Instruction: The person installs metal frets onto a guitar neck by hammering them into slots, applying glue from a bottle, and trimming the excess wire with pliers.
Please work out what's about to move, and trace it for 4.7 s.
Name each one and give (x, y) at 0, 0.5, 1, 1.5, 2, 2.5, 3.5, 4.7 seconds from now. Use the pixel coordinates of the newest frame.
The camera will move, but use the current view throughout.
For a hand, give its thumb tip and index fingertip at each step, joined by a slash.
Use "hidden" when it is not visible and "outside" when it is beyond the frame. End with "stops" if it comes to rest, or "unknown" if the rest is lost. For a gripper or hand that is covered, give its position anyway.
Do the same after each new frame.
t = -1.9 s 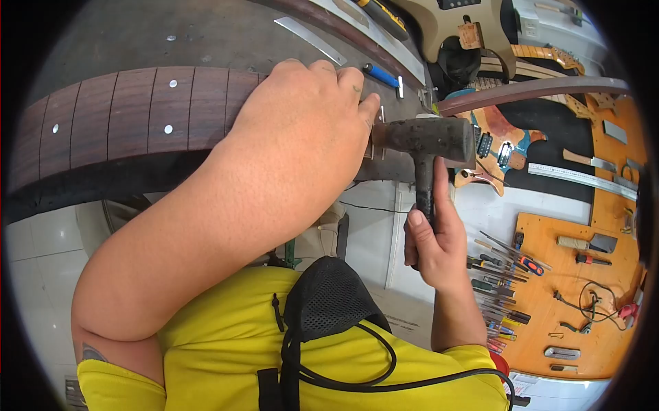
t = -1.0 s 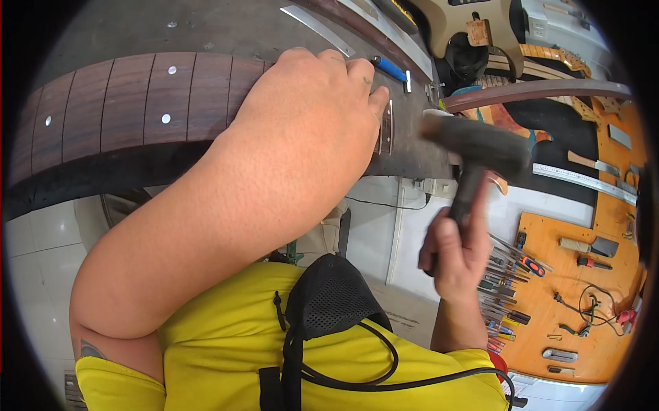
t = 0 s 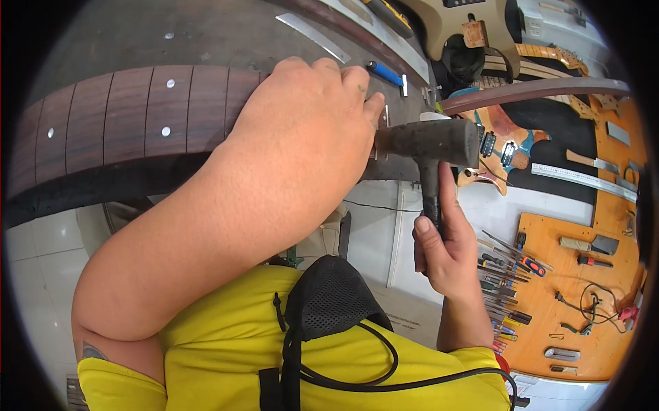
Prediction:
black mallet with brass face: (428, 159) (433, 147) (491, 140) (434, 137) (499, 119) (437, 118) (430, 144) (457, 166)
left hand: (334, 143)/(360, 94) (338, 144)/(363, 97) (330, 159)/(360, 150) (327, 159)/(356, 146) (329, 159)/(357, 149) (327, 158)/(354, 146) (318, 166)/(359, 145) (331, 142)/(364, 101)
right hand: (419, 216)/(441, 163) (427, 207)/(445, 153) (466, 190)/(496, 147) (438, 197)/(456, 143) (474, 175)/(499, 127) (439, 177)/(455, 124) (425, 200)/(442, 147) (438, 221)/(465, 168)

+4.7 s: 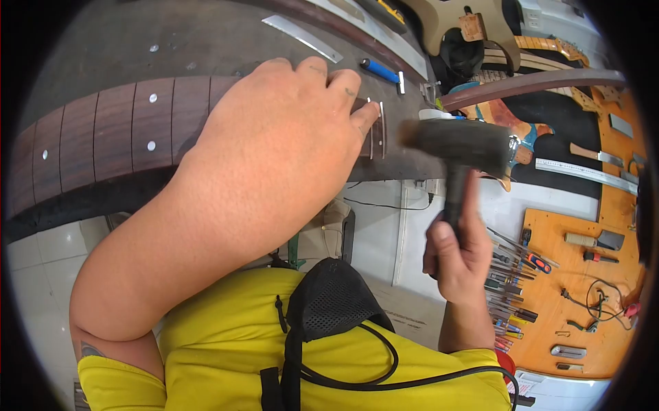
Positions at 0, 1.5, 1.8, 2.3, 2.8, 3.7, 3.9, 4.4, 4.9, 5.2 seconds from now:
black mallet with brass face: (456, 165) (470, 194) (454, 193) (454, 190) (483, 189) (513, 183) (512, 172) (517, 179) (470, 172) (509, 174)
blue-handled metal fret setter: (387, 73) (438, 107) (394, 112) (412, 104) (380, 153) (378, 152) (380, 154) (378, 148) stops
left hand: (324, 145)/(356, 102) (418, 98)/(411, 90) (353, 107)/(381, 86) (384, 99)/(403, 79) (347, 148)/(351, 129) (326, 136)/(341, 123) (339, 132)/(352, 117) stops
right hand: (437, 222)/(464, 167) (451, 233)/(468, 193) (437, 232)/(453, 191) (436, 231)/(451, 190) (467, 239)/(491, 190) (482, 236)/(519, 186) (490, 228)/(522, 177) (484, 231)/(521, 184) (448, 231)/(471, 179) (494, 231)/(532, 185)

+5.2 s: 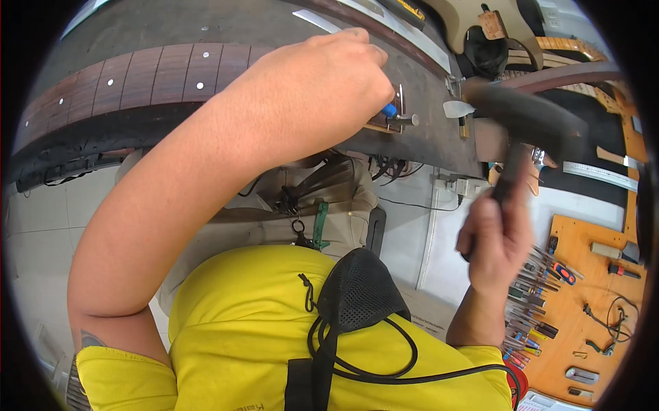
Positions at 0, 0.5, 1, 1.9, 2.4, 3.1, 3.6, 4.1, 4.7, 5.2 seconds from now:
black mallet with brass face: (519, 142) (510, 136) (464, 126) (465, 119) (518, 109) (550, 106) (462, 92) (538, 84) (525, 77) (523, 117)
blue-handled metal fret setter: (389, 110) (391, 108) (390, 103) (391, 94) (391, 89) (392, 86) (391, 81) (391, 77) (389, 74) (377, 14)
left hand: (356, 97)/(370, 86) (360, 92)/(373, 83) (363, 92)/(373, 81) (360, 82)/(371, 72) (356, 78)/(369, 70) (356, 72)/(369, 64) (353, 71)/(367, 62) (358, 69)/(369, 59) (356, 67)/(367, 56) (378, 26)/(363, 19)
right hand: (507, 198)/(545, 156) (491, 196)/(517, 146) (455, 188)/(473, 134) (473, 179)/(490, 127) (497, 168)/(524, 119) (521, 161)/(548, 113) (470, 159)/(479, 101) (513, 142)/(534, 94) (509, 133)/(526, 85) (508, 148)/(516, 115)

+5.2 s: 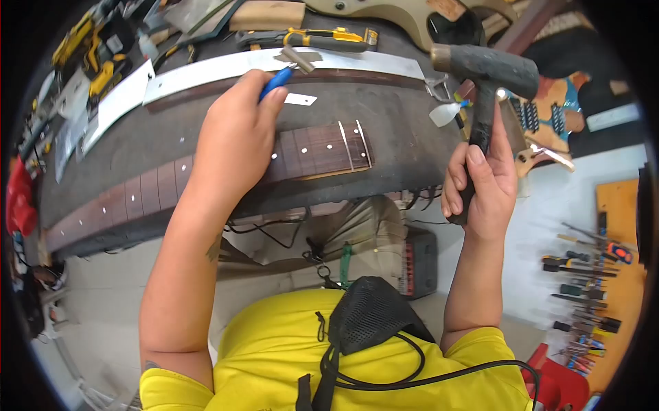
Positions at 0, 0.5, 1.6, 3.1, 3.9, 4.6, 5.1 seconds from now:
black mallet with brass face: (485, 92) (418, 88) (386, 96) (385, 104) (453, 41) (482, 60) (402, 115)
blue-handled metal fret setter: (281, 78) (271, 88) (315, 118) (327, 124) (326, 125) (327, 130) (327, 136)
left hand: (284, 90)/(275, 87) (274, 82)/(275, 78) (315, 122)/(314, 107) (292, 133)/(307, 111) (301, 137)/(300, 125) (300, 143)/(298, 127) (302, 146)/(299, 131)
right hand: (476, 141)/(484, 93) (422, 138)/(426, 99) (460, 169)/(461, 128) (436, 155)/(440, 88) (447, 130)/(467, 59) (459, 151)/(489, 75) (435, 175)/(447, 107)

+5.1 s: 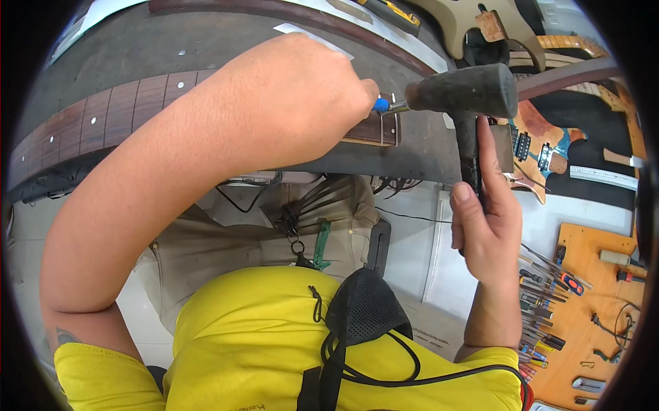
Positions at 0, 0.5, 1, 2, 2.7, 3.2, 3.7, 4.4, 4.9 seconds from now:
black mallet with brass face: (464, 116) (533, 124) (465, 138) (462, 155) (477, 164) (536, 164) (498, 154) (499, 162) (464, 162)
blue-handled metal fret setter: (381, 105) (382, 110) (379, 116) (379, 124) (379, 129) (393, 77) (379, 40) (391, 139) (390, 138)
left hand: (347, 105)/(347, 88) (345, 111)/(348, 94) (341, 116)/(342, 99) (341, 123)/(342, 108) (342, 124)/(346, 110) (359, 88)/(363, 67) (369, 53)/(362, 29) (361, 128)/(368, 114) (357, 128)/(359, 111)
right hand: (483, 182)/(504, 128) (502, 200)/(534, 141) (481, 203)/(512, 152) (464, 218)/(495, 164) (460, 225)/(495, 167) (504, 208)/(540, 172) (474, 198)/(500, 164) (473, 213)/(505, 166) (482, 220)/(517, 169)

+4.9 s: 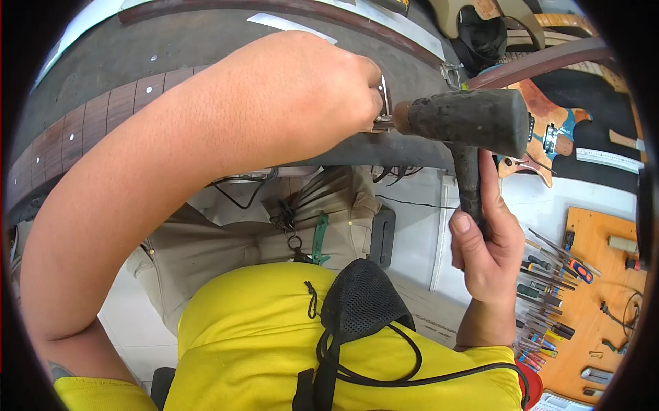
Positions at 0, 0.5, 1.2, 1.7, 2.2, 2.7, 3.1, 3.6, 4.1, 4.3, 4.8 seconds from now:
black mallet with brass face: (464, 146) (543, 147) (505, 127) (493, 121) (510, 108) (554, 128) (538, 127) (482, 112) (485, 88) (528, 95) (501, 100)
blue-handled metal fret setter: (379, 123) (374, 115) (372, 108) (375, 98) (378, 105) (373, 104) (371, 99) (373, 94) (370, 88) (372, 84) (378, 74)
left hand: (342, 115)/(343, 96) (346, 111)/(350, 91) (344, 105)/(350, 87) (346, 100)/(348, 80) (347, 96)/(363, 80) (340, 91)/(359, 79) (339, 83)/(361, 69) (339, 80)/(360, 65) (339, 75)/(354, 61) (347, 75)/(352, 55) (361, 72)/(342, 44)
right hand: (486, 211)/(524, 152) (502, 210)/(536, 152) (502, 201)/(540, 143) (477, 195)/(504, 133) (498, 176)/(528, 120) (515, 200)/(550, 140) (500, 197)/(535, 137) (493, 181)/(524, 122) (499, 165)/(523, 104) (504, 170)/(534, 111) (493, 168)/(523, 106)

